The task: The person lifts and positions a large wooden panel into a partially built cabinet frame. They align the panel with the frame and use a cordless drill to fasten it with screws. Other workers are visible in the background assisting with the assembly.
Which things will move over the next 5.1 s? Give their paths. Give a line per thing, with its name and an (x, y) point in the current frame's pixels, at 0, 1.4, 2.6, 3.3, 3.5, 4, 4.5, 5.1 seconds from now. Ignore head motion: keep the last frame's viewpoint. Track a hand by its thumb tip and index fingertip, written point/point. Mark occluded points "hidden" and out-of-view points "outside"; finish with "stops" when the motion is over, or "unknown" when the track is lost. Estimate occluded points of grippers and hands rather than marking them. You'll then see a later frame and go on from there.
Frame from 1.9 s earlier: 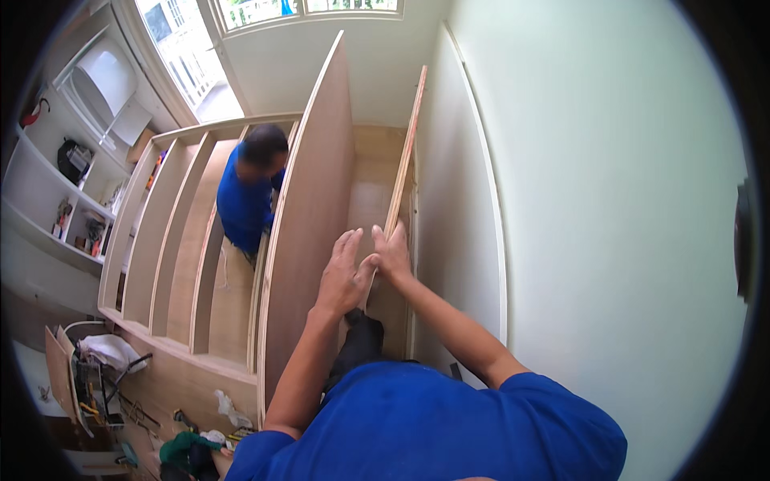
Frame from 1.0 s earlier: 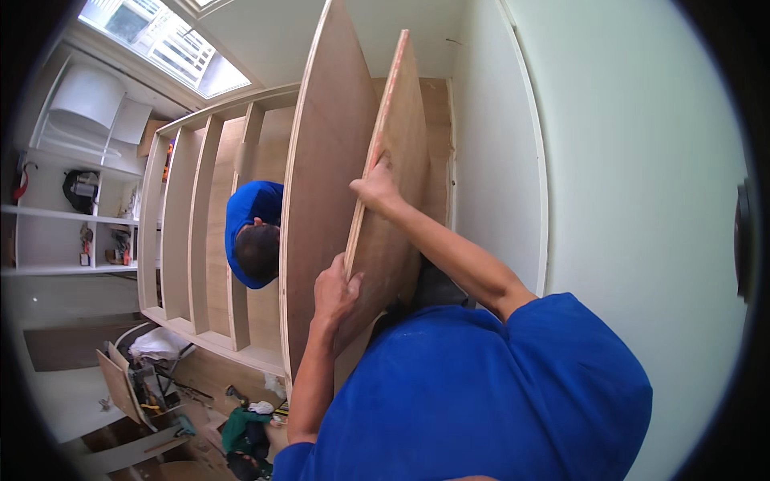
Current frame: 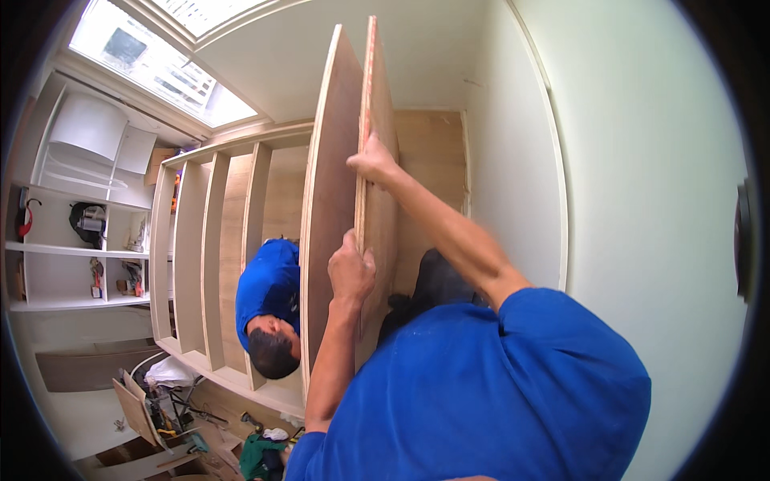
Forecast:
short plywood panel: (375, 222) (365, 162) stops
left hand: (369, 250)/(354, 232) (350, 243)/(322, 227) (339, 341)/(347, 355) (331, 332)/(342, 343) stops
right hand: (348, 161)/(373, 131) (356, 113)/(364, 119) (356, 84)/(358, 72) (359, 83)/(359, 72) stops

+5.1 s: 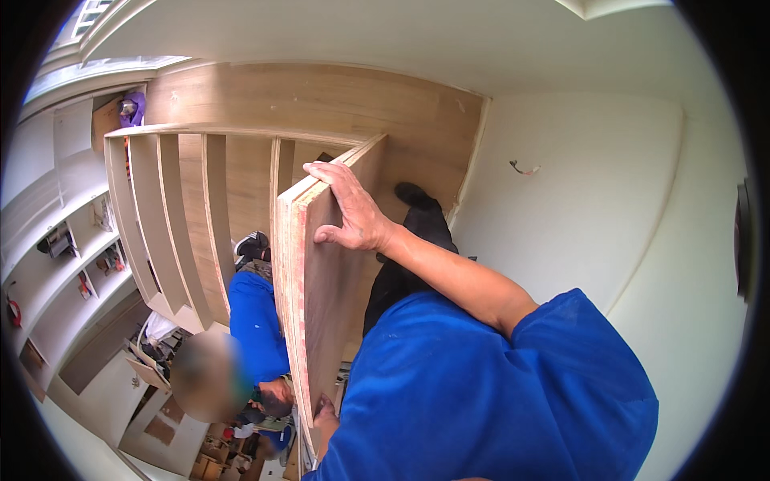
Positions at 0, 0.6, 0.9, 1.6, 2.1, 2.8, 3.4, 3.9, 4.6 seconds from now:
short plywood panel: (327, 283) (342, 273) (354, 284) (354, 278) (348, 267) (323, 258) (311, 238) (291, 254) (312, 281)
left hand: (301, 403)/(308, 395) (308, 406)/(315, 398) (307, 406)/(314, 397) (366, 388)/(369, 388) (338, 342)/(305, 331) (309, 360)/(279, 350) (308, 357)/(281, 349) (296, 307)/(267, 300) (281, 278)/(257, 284)
right hand: (313, 244)/(313, 170) (345, 210)/(322, 176) (333, 176)/(321, 190) (362, 146)/(346, 150) (379, 83)/(356, 96) (306, 134)/(308, 135) (304, 123)/(303, 141) (292, 83)/(301, 98) (249, 369)/(231, 366)

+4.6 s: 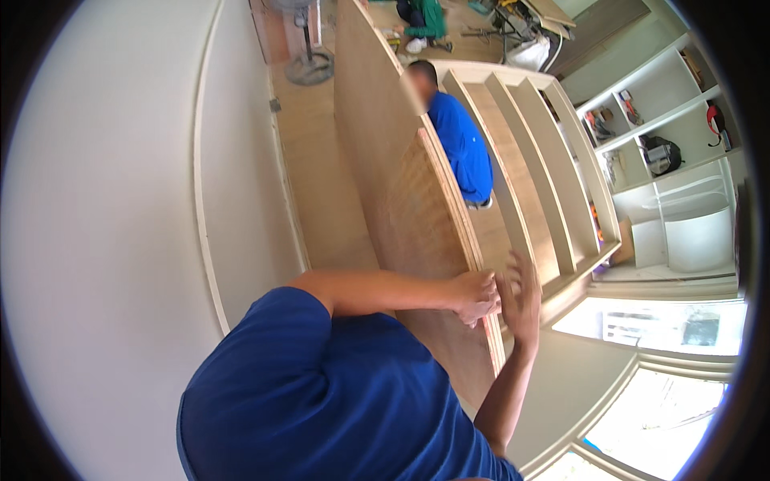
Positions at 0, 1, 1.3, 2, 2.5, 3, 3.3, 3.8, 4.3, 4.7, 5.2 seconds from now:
short plywood panel: (443, 325) (434, 236) (432, 244) (417, 195) (417, 190) (437, 177) (438, 179) (440, 197) (455, 243) (455, 265) (441, 248)
left hand: (468, 323)/(486, 304) (441, 289)/(454, 278) (392, 159)/(385, 143) (424, 159)/(433, 147) (424, 151)/(435, 148) (419, 141)/(429, 135) (419, 142)/(429, 137) (422, 163)/(443, 150) (426, 186)/(454, 175) (424, 186)/(441, 172) (424, 198)/(442, 182)
right hand: (498, 275)/(513, 252) (441, 203)/(464, 168) (429, 198)/(449, 165) (435, 214)/(456, 183) (435, 217)/(456, 187) (437, 199)/(451, 175) (433, 196)/(454, 173) (431, 194)/(454, 203) (427, 193)/(451, 205) (443, 243)/(470, 251) (450, 317)/(481, 327)

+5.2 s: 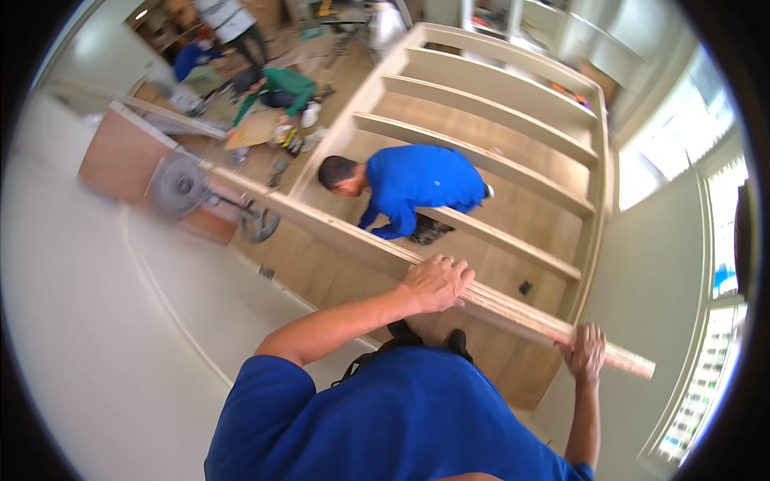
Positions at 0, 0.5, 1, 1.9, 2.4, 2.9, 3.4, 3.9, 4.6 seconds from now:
short plywood panel: (505, 319) (518, 335) (528, 339) (520, 336) (520, 329) (517, 335) stops
left hand: (460, 306)/(459, 277) (521, 331)/(513, 298) (517, 324)/(508, 294) (527, 291)/(507, 278) (515, 276)/(495, 272) (515, 280)/(493, 270) stops
right hand: (554, 348)/(581, 328) (548, 339)/(573, 329) (546, 336)/(567, 319) (538, 336)/(557, 321) stops

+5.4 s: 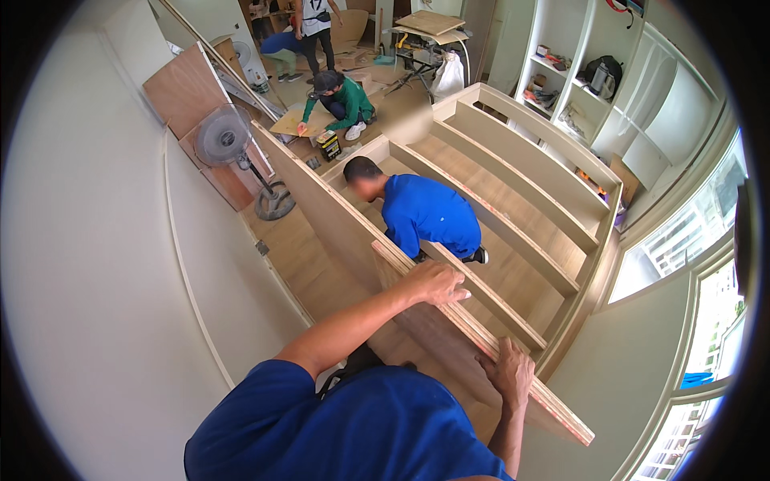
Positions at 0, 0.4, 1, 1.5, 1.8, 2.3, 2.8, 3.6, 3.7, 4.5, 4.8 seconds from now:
left hand: (466, 295)/(452, 284) (467, 294)/(450, 286) (474, 292)/(461, 286) (478, 290)/(464, 283) (475, 295)/(461, 284) (471, 295)/(457, 285) (470, 289)/(453, 282) (460, 263)/(450, 234) (450, 227)/(433, 192) (440, 265)/(426, 263) (439, 262)/(429, 257)
right hand: (479, 359)/(501, 350) (481, 360)/(504, 348) (490, 354)/(513, 338) (495, 353)/(517, 335) (492, 354)/(514, 335) (483, 358)/(507, 342) (478, 358)/(502, 348) stops

